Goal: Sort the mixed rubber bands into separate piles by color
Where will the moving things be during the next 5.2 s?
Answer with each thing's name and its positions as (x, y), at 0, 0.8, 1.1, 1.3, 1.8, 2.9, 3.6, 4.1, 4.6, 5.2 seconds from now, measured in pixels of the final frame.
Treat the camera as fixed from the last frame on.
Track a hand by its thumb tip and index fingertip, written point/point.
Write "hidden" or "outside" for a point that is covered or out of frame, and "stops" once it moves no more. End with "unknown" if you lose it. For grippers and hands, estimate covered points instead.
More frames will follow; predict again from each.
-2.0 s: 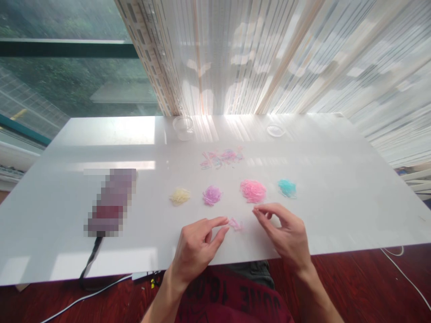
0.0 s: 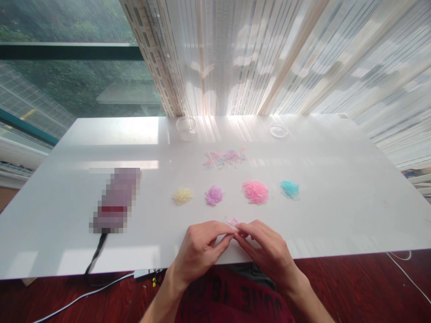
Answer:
left hand: (230, 235)/(237, 234) (230, 232)/(232, 230) (227, 233)/(232, 227) (228, 232)/(232, 228) (228, 232)/(232, 230) (231, 235)/(235, 226) stops

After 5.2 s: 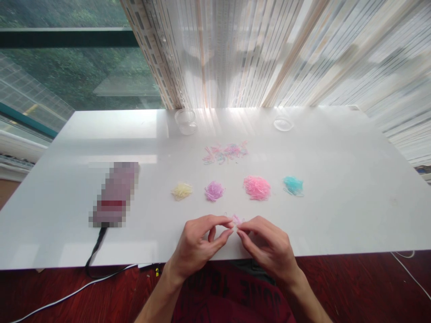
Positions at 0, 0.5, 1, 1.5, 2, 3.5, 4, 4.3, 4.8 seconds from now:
pale yellow rubber band: hidden (234, 228) (234, 227) (233, 226) (173, 193) hidden hidden hidden hidden
left hand: (228, 230)/(232, 223) (229, 230)/(231, 221) (226, 230)/(231, 223) (228, 228)/(232, 223) (168, 196)/(163, 189) (228, 224)/(231, 216) (228, 223)/(232, 220) (235, 225)/(238, 218) (228, 221)/(232, 219)
right hand: (242, 231)/(237, 230) (242, 230)/(238, 231) (243, 230)/(240, 233) (243, 229)/(240, 232) (243, 230)/(239, 228) (245, 227)/(239, 218) (245, 220)/(240, 220) stops

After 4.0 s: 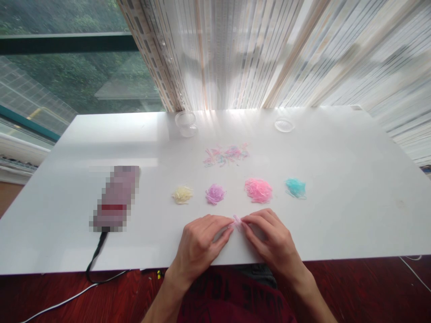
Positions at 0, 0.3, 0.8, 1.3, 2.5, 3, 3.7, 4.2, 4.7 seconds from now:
right hand: (246, 224)/(241, 224) (245, 225)/(240, 223) (246, 223)/(240, 221) (241, 227)/(236, 219) (244, 225)/(239, 225) (240, 228)/(236, 228) (239, 231)/(234, 231) stops

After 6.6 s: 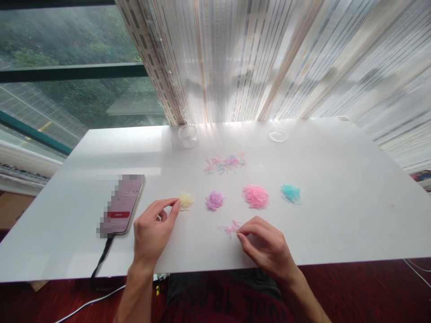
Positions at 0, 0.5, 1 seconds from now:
left hand: (177, 202)/(177, 202) (173, 201)/(172, 199) (221, 227)/(224, 221)
right hand: (241, 234)/(238, 237) (244, 228)/(239, 230) (238, 230)/(235, 221)

